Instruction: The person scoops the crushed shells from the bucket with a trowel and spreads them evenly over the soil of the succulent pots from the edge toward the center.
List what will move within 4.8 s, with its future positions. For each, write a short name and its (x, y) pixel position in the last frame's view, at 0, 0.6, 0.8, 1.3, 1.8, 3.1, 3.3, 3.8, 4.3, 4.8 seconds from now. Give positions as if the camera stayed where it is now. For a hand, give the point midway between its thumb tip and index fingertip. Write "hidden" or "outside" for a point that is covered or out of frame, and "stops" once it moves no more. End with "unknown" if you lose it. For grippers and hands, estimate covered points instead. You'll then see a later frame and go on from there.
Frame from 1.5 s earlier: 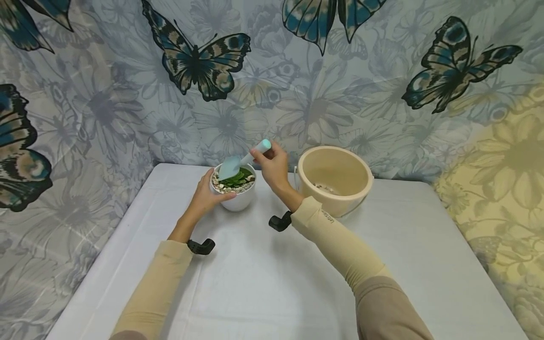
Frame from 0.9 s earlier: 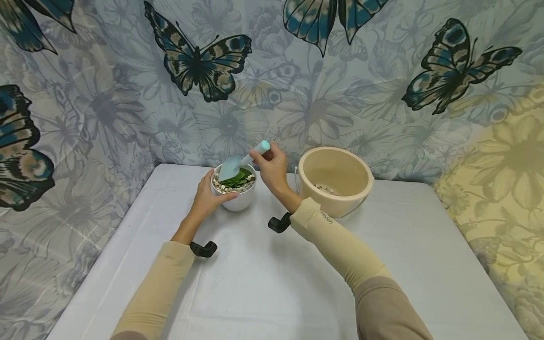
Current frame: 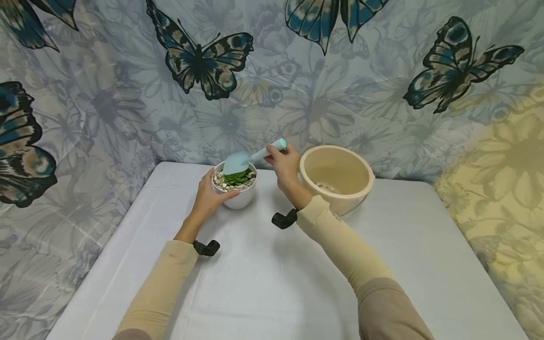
light blue plastic trowel: (253, 158) (258, 159) (260, 159) (267, 158) (271, 154) (298, 141) (305, 140) (323, 140) (343, 145) (351, 153)
left hand: (231, 178) (232, 178) (232, 178) (233, 176) (240, 169) (271, 158) (275, 159) (285, 161) (294, 163) (306, 170)
right hand: (275, 144) (282, 145) (283, 145) (292, 141) (298, 136) (329, 123) (337, 122) (357, 122) (377, 126) (380, 134)

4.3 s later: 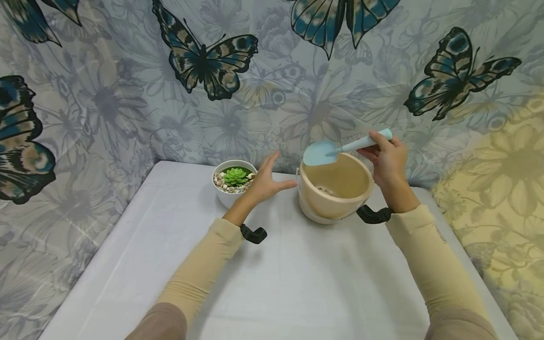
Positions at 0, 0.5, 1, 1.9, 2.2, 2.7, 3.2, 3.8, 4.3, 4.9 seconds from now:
light blue plastic trowel: (345, 148) (352, 157) (344, 167) (334, 175) (327, 174) (325, 173) (325, 174) (326, 174) (330, 175) (333, 174)
left hand: (296, 165) (308, 173) (313, 178) (317, 175) unknown
right hand: (379, 131) (381, 139) (366, 150) (341, 165) (337, 162) (334, 160) (335, 162) (337, 161) (345, 159) (352, 156)

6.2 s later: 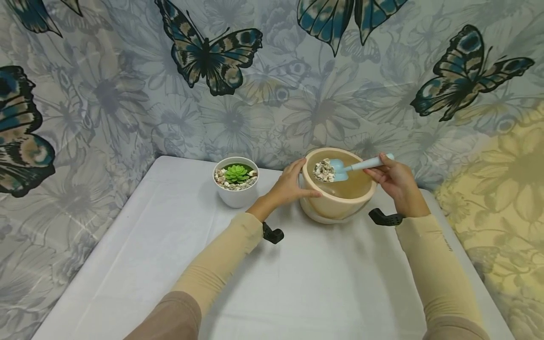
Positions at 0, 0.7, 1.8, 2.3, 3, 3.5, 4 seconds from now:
light blue plastic trowel: (353, 167) (356, 168) (358, 167) (358, 164) (346, 157) (332, 155) (319, 153)
left hand: (321, 174) (320, 175) (320, 175) (319, 174) (305, 167) (292, 165) (281, 162)
right hand: (389, 153) (392, 154) (395, 153) (396, 149) (385, 142) (368, 140) (354, 139)

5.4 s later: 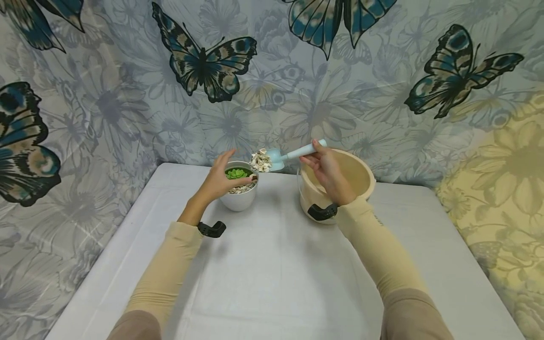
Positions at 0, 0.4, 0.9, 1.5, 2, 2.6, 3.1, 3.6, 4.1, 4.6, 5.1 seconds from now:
light blue plastic trowel: (288, 156) (280, 155) (269, 155) (261, 159) (257, 163) (255, 164) stops
left hand: (250, 163) (244, 164) (237, 166) (233, 173) (233, 177) stops
right hand: (320, 141) (312, 140) (299, 138) (288, 143) (283, 145) (279, 148) stops

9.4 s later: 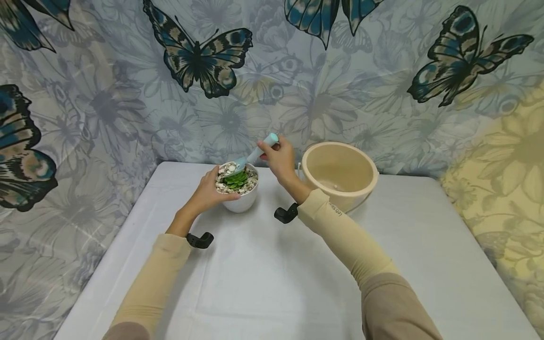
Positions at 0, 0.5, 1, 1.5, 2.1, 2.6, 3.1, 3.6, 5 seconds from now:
light blue plastic trowel: (250, 158) (250, 158) (247, 160) (246, 156) (246, 152) (247, 152) (244, 155) (248, 153) (294, 145)
right hand: (267, 141) (267, 142) (263, 144) (259, 142) (259, 138) (259, 138) (256, 141) (262, 138) (316, 125)

